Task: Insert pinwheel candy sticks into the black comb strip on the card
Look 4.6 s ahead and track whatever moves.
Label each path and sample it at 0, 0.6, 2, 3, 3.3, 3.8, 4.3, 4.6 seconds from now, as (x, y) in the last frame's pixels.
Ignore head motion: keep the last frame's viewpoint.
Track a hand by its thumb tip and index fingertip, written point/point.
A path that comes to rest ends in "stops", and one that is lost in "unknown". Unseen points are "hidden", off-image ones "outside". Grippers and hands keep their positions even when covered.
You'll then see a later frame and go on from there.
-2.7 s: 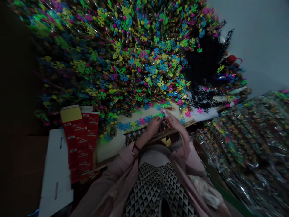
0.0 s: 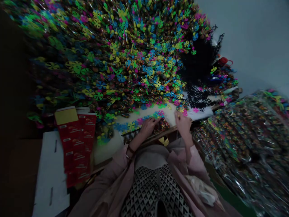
left hand: (154, 123)/(161, 118) (152, 123)/(152, 124) (153, 126)/(158, 119) (151, 124)/(151, 120) (150, 126)/(149, 122) (156, 133)/(153, 123) (157, 130)/(154, 122) (159, 131)/(155, 122)
right hand: (173, 115)/(175, 112) (162, 120)/(163, 115) (160, 132)/(157, 125) (182, 106)/(183, 105) (191, 107)/(191, 105) (156, 121)/(151, 121) (167, 112)/(162, 108) (173, 106)/(175, 103)

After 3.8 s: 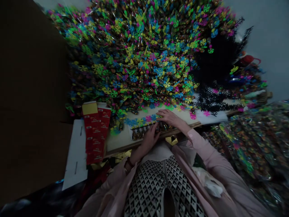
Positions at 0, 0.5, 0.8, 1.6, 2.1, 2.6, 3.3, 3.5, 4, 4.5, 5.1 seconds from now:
yellow pinwheel candy stick: hidden hidden hidden hidden hidden hidden (195, 107) (188, 109) (148, 128) hidden hidden
left hand: (160, 132)/(158, 122) (161, 129)/(160, 121) (163, 130)/(161, 121) (148, 126)/(150, 120) (156, 133)/(158, 127) (155, 134)/(156, 126) (152, 130)/(153, 123) (147, 129)/(147, 123) (146, 128)/(148, 127) (148, 125)/(149, 122) (149, 136)/(147, 128)
right hand: (162, 120)/(157, 120) (173, 112)/(169, 108) (180, 107)/(183, 105) (158, 125)/(151, 123) (162, 133)/(153, 123) (158, 129)/(154, 122) (197, 108)/(197, 105) (183, 111)/(184, 106) (152, 132)/(148, 126) (178, 109)/(178, 106) (146, 121)/(144, 121)

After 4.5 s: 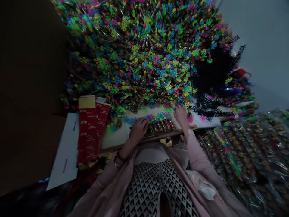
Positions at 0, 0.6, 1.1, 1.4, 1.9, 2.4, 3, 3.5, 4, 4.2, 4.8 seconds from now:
yellow pinwheel candy stick: hidden hidden hidden hidden hidden hidden (164, 106) (132, 129) (131, 130) (128, 131) hidden
green pinwheel candy stick: hidden hidden hidden hidden hidden hidden hidden hidden hidden (119, 112) (115, 119)
left hand: (148, 123)/(149, 121) (148, 135)/(147, 127) (147, 135)/(147, 127) (146, 133)/(145, 125) (138, 129)/(136, 120) (142, 135)/(141, 127) (140, 136)/(140, 128) (131, 130)/(133, 128) (130, 130)/(132, 127) (125, 116)/(121, 110) (106, 112)/(110, 115)
right hand: (177, 111)/(177, 108) (147, 120)/(144, 120) (143, 120)/(140, 118) (166, 106)/(166, 103) (160, 112)/(159, 110) (143, 124)/(137, 125) (163, 110)/(163, 106) (140, 129)/(133, 128) (139, 135)/(130, 131) (140, 118)/(135, 116) (135, 125)/(133, 113)

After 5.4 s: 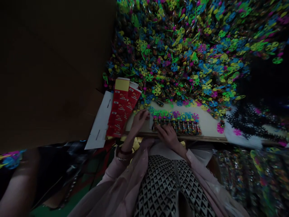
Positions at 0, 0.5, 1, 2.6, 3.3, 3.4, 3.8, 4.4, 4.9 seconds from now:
white card with comb strip and candy sticks: (175, 124) (175, 124) (176, 124) (174, 122) (198, 129) (198, 129) (198, 129) (194, 128) (187, 126)
bunch of black comb strips: (251, 121) (251, 121) (251, 121) (251, 121) (251, 121) (251, 121) (251, 121) (251, 121) (271, 98)
green pinwheel candy stick: (148, 113) (154, 121) hidden hidden hidden hidden hidden hidden hidden
left hand: (148, 112)/(149, 112) (156, 117)/(154, 112) (160, 117)/(159, 114) (155, 120)/(154, 119) (176, 110)/(172, 107) (174, 112)/(171, 107) (181, 118)/(178, 114) (217, 125)/(215, 123) (259, 109)/(272, 106)
right hand: (159, 132)/(155, 126) (154, 132)/(154, 128) (190, 131)/(188, 127) (207, 120)/(202, 122) (244, 134)/(243, 133) (243, 132)/(245, 132) (251, 133)/(246, 131) (262, 126)/(255, 123) outside/(285, 108)

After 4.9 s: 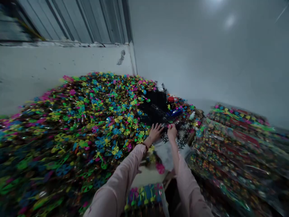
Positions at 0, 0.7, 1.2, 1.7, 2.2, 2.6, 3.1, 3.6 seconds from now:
clear plastic bag: hidden hidden hidden (172, 154) (164, 155) (154, 214) outside outside
bunch of black comb strips: (163, 124) (161, 114) (169, 131) stops
pink pinwheel candy stick: (170, 127) (183, 108) (131, 159) hidden hidden hidden hidden hidden
left hand: (162, 136)/(165, 129) (157, 103)/(162, 100) (149, 120)/(151, 114) (123, 181)/(124, 180) (119, 179)/(123, 174) outside/(162, 205) outside outside
right hand: (170, 127)/(168, 127) (184, 109)/(185, 110) (133, 157)/(132, 155) (171, 152)/(171, 152) (164, 143)/(168, 146) outside/(159, 206) outside (177, 213)/outside

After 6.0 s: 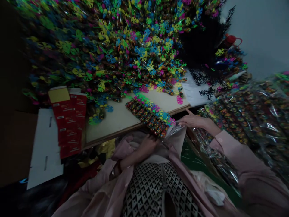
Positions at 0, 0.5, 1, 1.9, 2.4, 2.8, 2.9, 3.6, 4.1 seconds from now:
white card with comb strip and candy sticks: (150, 116) (150, 116) (150, 116) (146, 115) (154, 70) (132, 64) (131, 68) (154, 98) (161, 94)
clear plastic bag: (174, 139) (172, 136) (170, 134) (150, 122) (151, 78) (130, 68) (130, 71) (158, 96) (161, 93)

